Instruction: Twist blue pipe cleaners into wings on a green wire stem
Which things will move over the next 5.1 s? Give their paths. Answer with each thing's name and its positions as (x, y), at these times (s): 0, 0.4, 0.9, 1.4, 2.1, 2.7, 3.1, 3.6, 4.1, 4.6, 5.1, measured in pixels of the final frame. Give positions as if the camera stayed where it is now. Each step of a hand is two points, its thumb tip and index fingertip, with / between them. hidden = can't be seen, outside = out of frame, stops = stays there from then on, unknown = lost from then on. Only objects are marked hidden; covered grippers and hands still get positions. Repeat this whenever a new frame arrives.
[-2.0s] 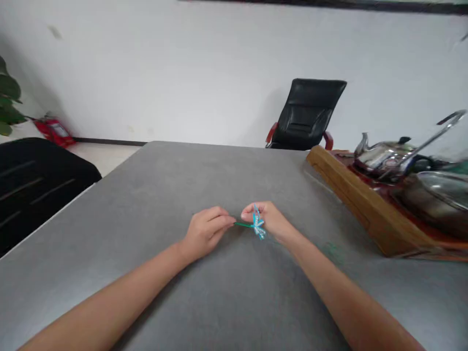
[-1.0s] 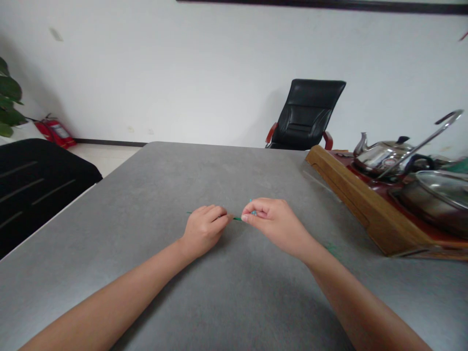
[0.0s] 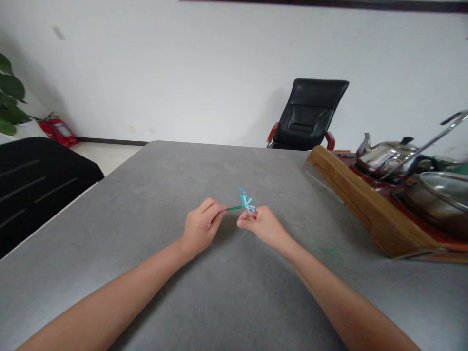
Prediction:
blue beaded flower on green wire stem: (244, 205) (253, 222) (257, 232) (252, 224) (239, 201) (252, 219) (257, 231) (255, 230) (242, 204) (244, 205) (256, 228)
thin green thread: (331, 254) (332, 255) (331, 252) (334, 253) (326, 261) (329, 262) (328, 261) (326, 261) (324, 261) (327, 261) (329, 261)
left hand: (224, 213)/(228, 212) (229, 220)/(236, 219) (231, 224)/(239, 226) (229, 222)/(234, 222) (222, 209)/(225, 209) (228, 219)/(235, 218) (231, 224)/(239, 226) (231, 223)/(236, 225) (223, 212)/(227, 211) (224, 214)/(229, 212) (230, 222)/(238, 223)
right hand: (240, 224)/(240, 228) (243, 213)/(244, 218) (246, 210)/(246, 213) (246, 213)/(244, 218) (241, 222)/(237, 227) (240, 215)/(243, 220) (244, 209)/(245, 212) (245, 214)/(246, 219) (242, 224)/(239, 231) (238, 223)/(241, 226) (243, 211)/(247, 214)

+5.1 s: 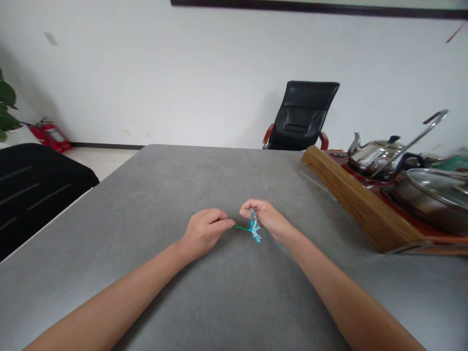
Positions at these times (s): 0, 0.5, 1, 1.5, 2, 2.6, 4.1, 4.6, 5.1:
left hand: (227, 224)/(234, 225) (227, 226)/(236, 227) (230, 228)/(235, 227) (231, 230)/(236, 229) stops

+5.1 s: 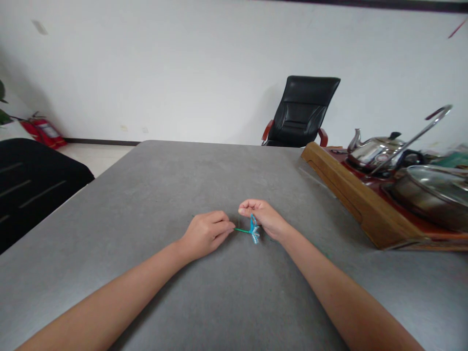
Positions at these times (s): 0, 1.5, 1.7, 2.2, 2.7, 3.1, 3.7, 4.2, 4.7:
blue beaded flower on green wire stem: (252, 231) (241, 208) (246, 215) (252, 230) (250, 230) (236, 208) (235, 201) (241, 207) (246, 214)
left hand: (231, 229)/(235, 230) (220, 213)/(226, 213) (224, 218)/(229, 217) (228, 224)/(234, 226) (227, 223)/(232, 225) (219, 214)/(225, 213) (218, 210)/(222, 210) (222, 215)/(226, 214) (224, 220)/(229, 218)
right hand: (239, 211)/(241, 213) (232, 217)/(235, 220) (234, 213)/(238, 218) (239, 210)/(242, 213) (239, 210)/(241, 214) (236, 220)/(235, 224) (236, 221)/(232, 226) (231, 217)/(233, 220) (230, 219)/(233, 221)

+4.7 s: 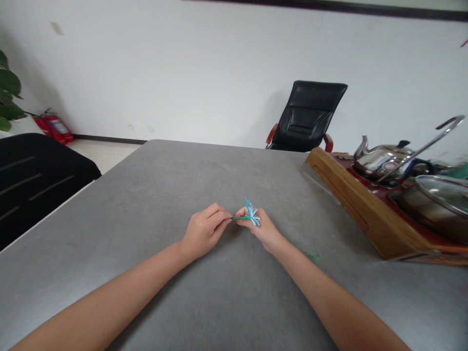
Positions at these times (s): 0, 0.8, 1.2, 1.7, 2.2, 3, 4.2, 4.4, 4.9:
blue beaded flower on green wire stem: (249, 216) (248, 220) (249, 220) (248, 221) (253, 228) (255, 238) (239, 205) stops
thin green thread: (313, 256) (311, 256) (313, 257) (312, 257) (315, 256) hidden (302, 255) stops
left hand: (228, 221)/(233, 220) (230, 224)/(231, 225) (231, 225)/(231, 225) (230, 224)/(231, 225) (234, 229)/(235, 230) (237, 235)/(236, 235) (225, 212)/(227, 211) stops
right hand: (234, 220)/(237, 223) (232, 224)/(238, 225) (233, 222)/(239, 225) (232, 223)/(238, 225) (235, 218)/(237, 222) (243, 216)/(245, 220) (237, 223)/(238, 228) stops

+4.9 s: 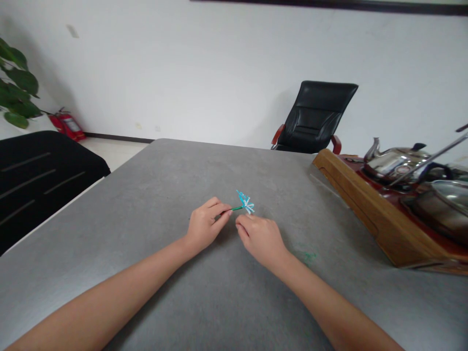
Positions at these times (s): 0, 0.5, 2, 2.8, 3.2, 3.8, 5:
blue beaded flower on green wire stem: (244, 205) (241, 201) (247, 201) (254, 211) (246, 204) (246, 200) (236, 199)
right hand: (241, 224)/(241, 229) (233, 223)/(237, 205) (240, 214)/(243, 219) (239, 218)/(244, 221) (239, 218)/(242, 222) (244, 211)/(242, 215) (239, 217)/(242, 223)

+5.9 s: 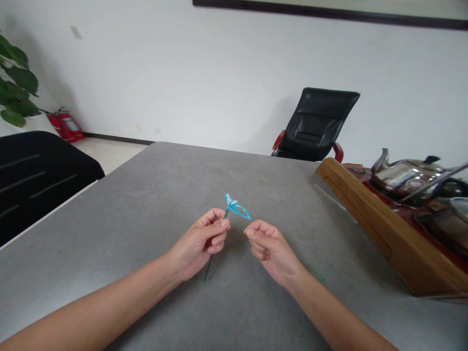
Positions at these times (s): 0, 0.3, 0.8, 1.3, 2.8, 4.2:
blue beaded flower on green wire stem: (230, 208) (225, 204) (223, 202) (236, 214) (235, 210) (244, 214)
left hand: (230, 222)/(226, 222) (228, 218)/(230, 217) (226, 216)/(228, 220) (235, 225)/(236, 235) (232, 222)/(238, 227) (234, 225)/(232, 231)
right hand: (249, 231)/(250, 237) (252, 225)/(254, 231) (258, 218)/(253, 224) (227, 239)/(230, 229) (233, 244)/(238, 213) (244, 236)/(246, 243)

